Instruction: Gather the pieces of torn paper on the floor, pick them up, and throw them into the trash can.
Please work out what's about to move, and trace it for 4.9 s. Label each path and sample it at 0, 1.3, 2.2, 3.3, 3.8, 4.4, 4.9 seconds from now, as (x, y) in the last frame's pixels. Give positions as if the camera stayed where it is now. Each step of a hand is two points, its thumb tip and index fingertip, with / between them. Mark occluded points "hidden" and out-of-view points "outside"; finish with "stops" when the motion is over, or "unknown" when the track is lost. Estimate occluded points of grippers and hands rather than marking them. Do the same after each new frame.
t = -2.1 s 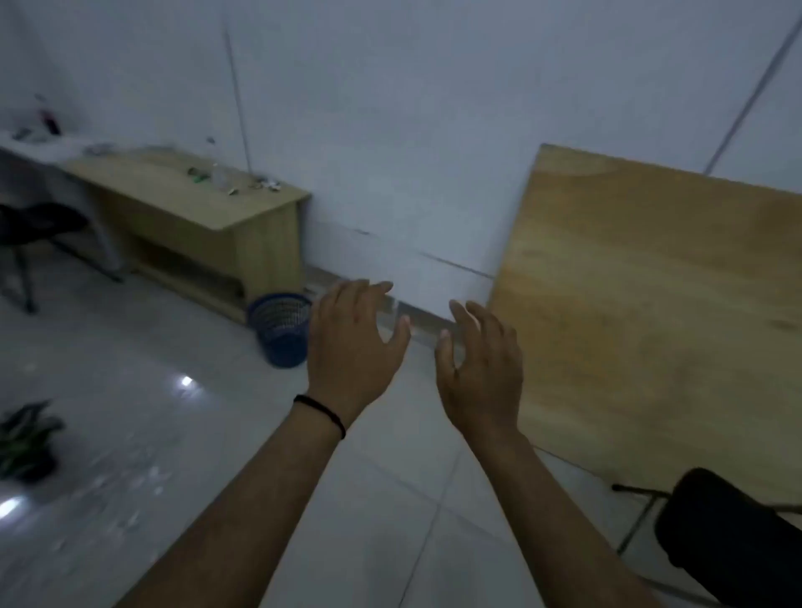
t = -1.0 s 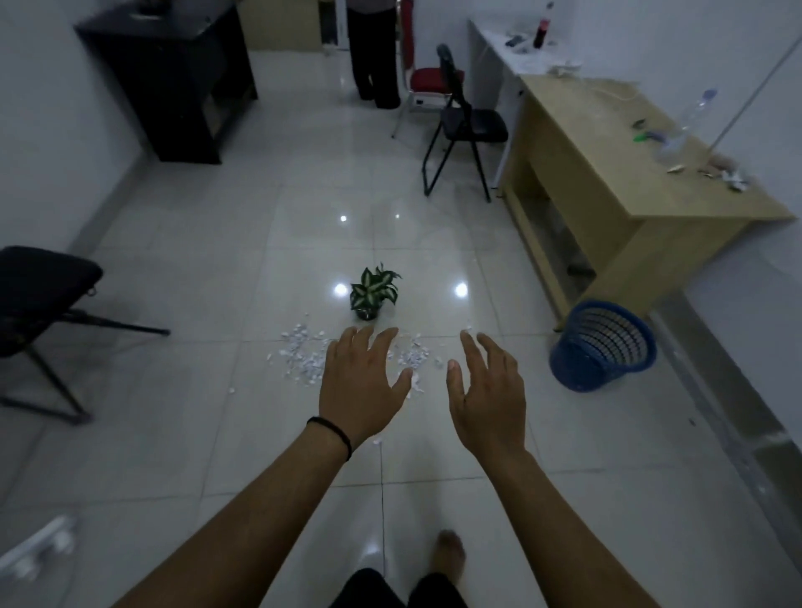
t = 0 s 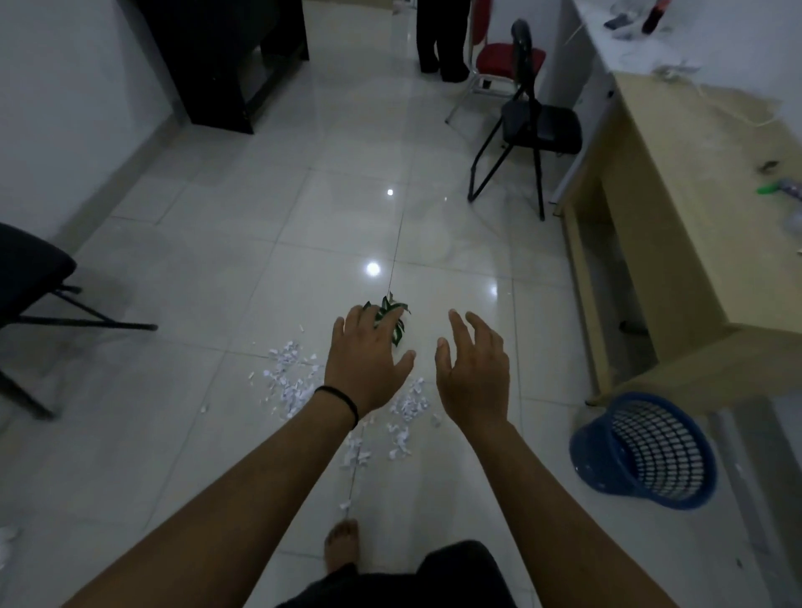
bunch of torn white paper pieces: (406, 411) (406, 411) (406, 411) (401, 415) (393, 426) (384, 427) (385, 422)
left hand: (413, 350)/(395, 312) (446, 388)/(434, 371) (435, 419)/(423, 401) (395, 424)/(374, 411) (370, 469)/(341, 479) (402, 455)/(365, 448) (394, 437)/(361, 417)
right hand: (445, 344)/(458, 319) (461, 390)/(463, 377) (443, 408)/(448, 391) (404, 408)/(404, 389) (398, 436)/(397, 406) (398, 417)/(403, 391) (382, 396)/(384, 374)

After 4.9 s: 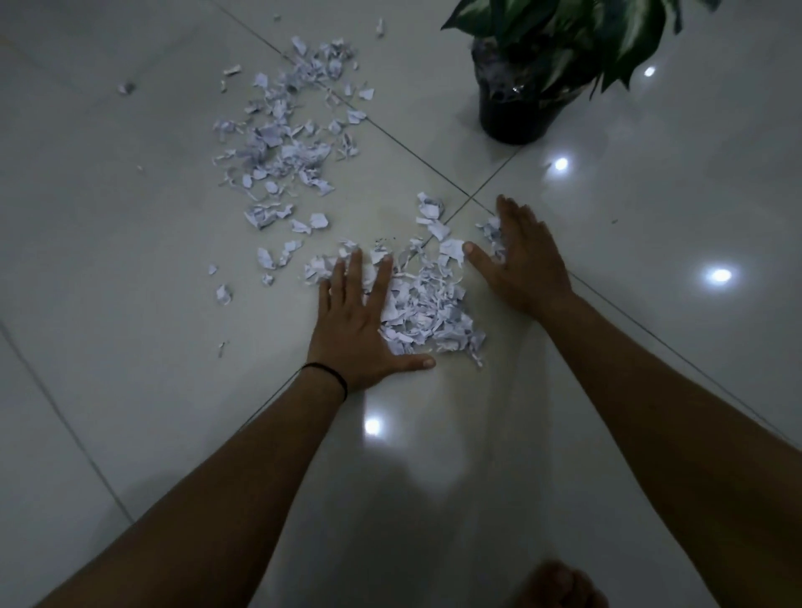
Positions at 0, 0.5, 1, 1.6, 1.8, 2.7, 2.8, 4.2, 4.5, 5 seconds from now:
bunch of torn white paper pieces: (424, 305) (422, 301) (425, 316) (430, 314) (422, 317) (419, 321) (419, 323) hidden hidden hidden
left hand: (434, 360)/(382, 260) (423, 348)/(370, 240) (441, 367)/(400, 252) (430, 357)/(404, 278) (427, 362)/(399, 268) (410, 329)/(399, 312) (412, 332)/(399, 318) unknown
right hand: (468, 248)/(505, 203) (417, 217)/(439, 187) (443, 277)/(435, 264) (441, 327)/(472, 248) (430, 362)/(430, 255) (420, 334)/(428, 297) (423, 335)/(431, 307) unknown

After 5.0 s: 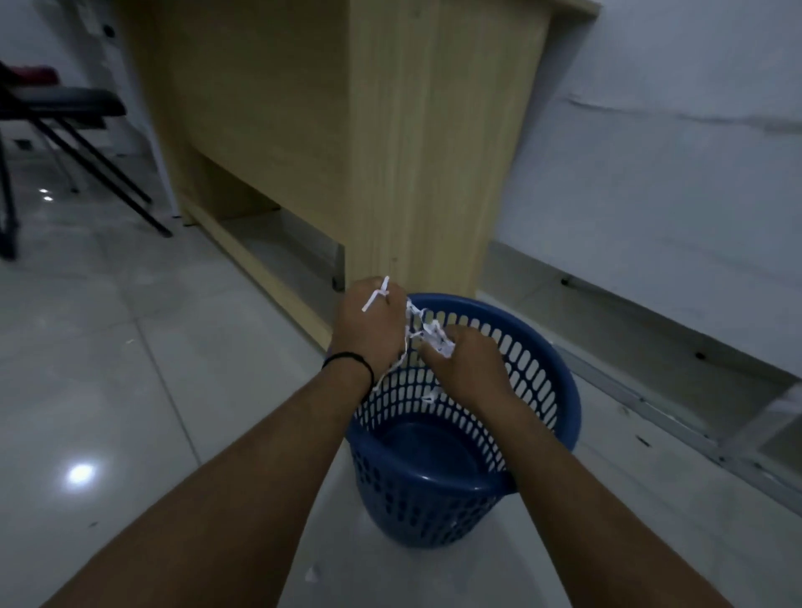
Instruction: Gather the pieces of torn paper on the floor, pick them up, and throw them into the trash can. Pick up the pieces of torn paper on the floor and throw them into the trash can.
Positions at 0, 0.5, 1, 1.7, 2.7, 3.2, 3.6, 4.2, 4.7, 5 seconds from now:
bunch of torn white paper pieces: (424, 328) (407, 346) (410, 441) (397, 470) stops
left hand: (387, 279)/(391, 321) (383, 311)/(390, 347) (414, 353)/(405, 360) (402, 342)/(411, 340) (233, 403)/(235, 387) (251, 574)/(247, 543) (249, 577)/(245, 550) (276, 364)/(279, 341) (168, 439)/(165, 411) outside
right hand: (422, 341)/(435, 364) (432, 358)/(434, 380) (442, 362)/(447, 378) (435, 353)/(440, 363) (252, 391)/(250, 375) (291, 582)/(291, 580) (296, 577)/(292, 588) (350, 355)/(341, 354) (177, 441)/(181, 410) outside

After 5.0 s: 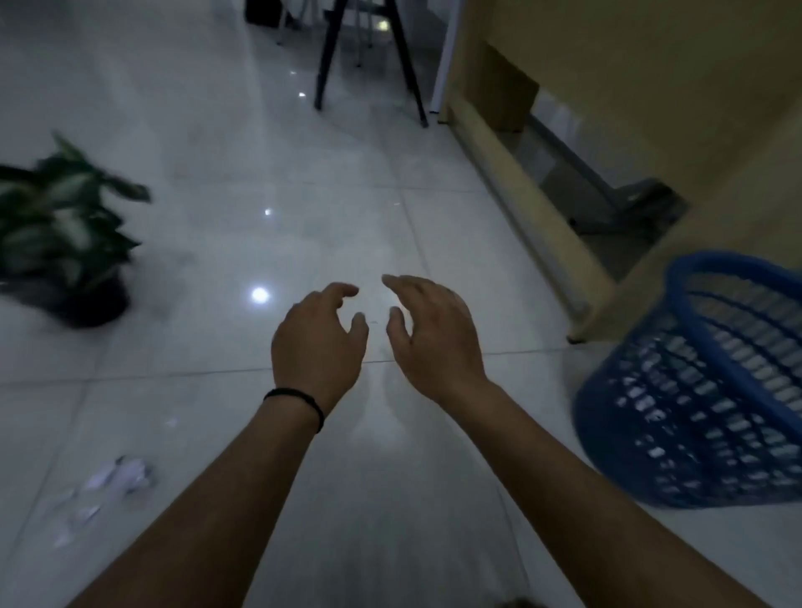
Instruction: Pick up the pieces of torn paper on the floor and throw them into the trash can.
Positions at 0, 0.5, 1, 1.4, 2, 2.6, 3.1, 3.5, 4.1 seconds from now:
left hand: (362, 311)/(353, 287) (91, 452)/(71, 424) outside outside outside outside outside outside outside
right hand: (398, 312)/(391, 280) (166, 426)/(176, 391) (100, 497)/(115, 429) outside outside outside outside outside outside

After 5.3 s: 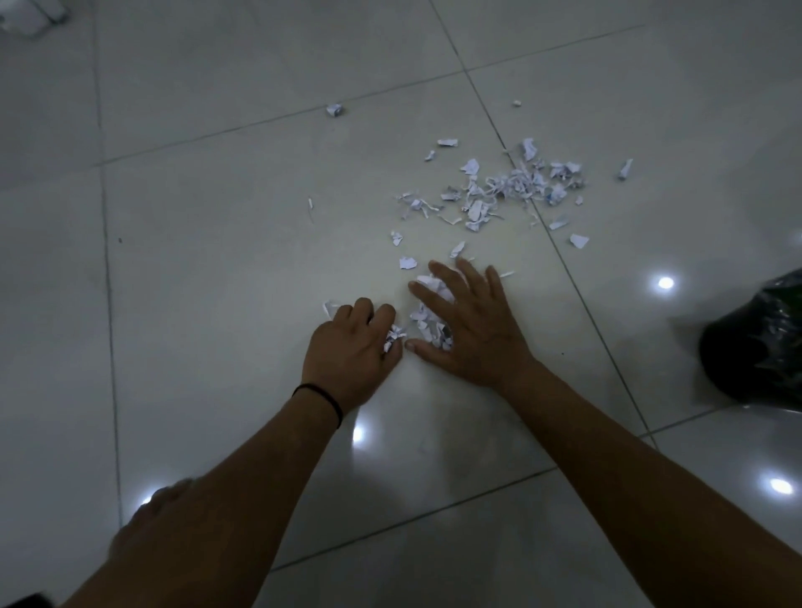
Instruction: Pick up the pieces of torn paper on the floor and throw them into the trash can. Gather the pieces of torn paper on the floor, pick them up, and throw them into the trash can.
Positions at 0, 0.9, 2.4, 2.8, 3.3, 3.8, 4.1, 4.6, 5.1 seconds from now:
bunch of torn white paper pieces: (420, 326) (379, 315) outside hidden hidden hidden hidden hidden hidden
left hand: (399, 341)/(382, 327) (386, 313)/(364, 337) outside unknown
right hand: (411, 342)/(419, 284) (439, 312)/(456, 330) outside unknown

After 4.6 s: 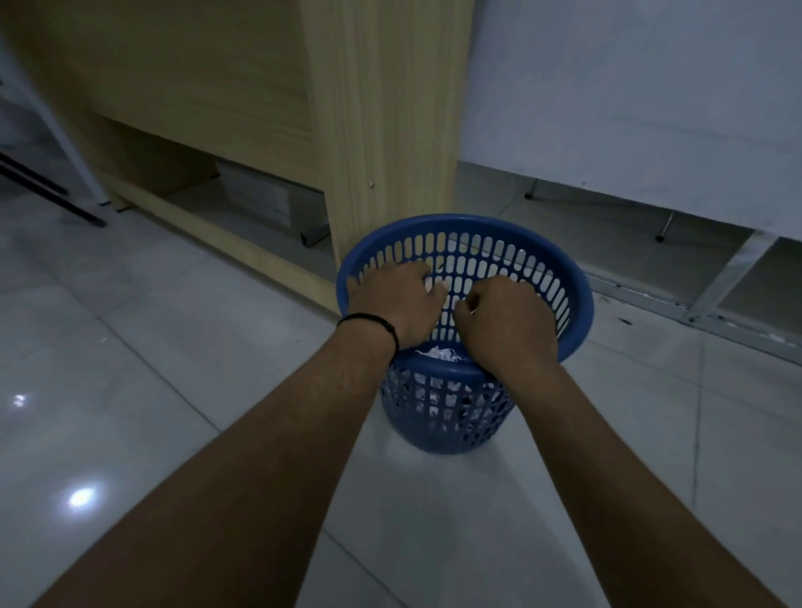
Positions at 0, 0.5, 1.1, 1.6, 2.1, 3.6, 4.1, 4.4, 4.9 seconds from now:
left hand: (442, 281)/(428, 274) (356, 311)/(345, 293) outside unknown
right hand: (467, 298)/(475, 323) (410, 284)/(413, 289) outside unknown

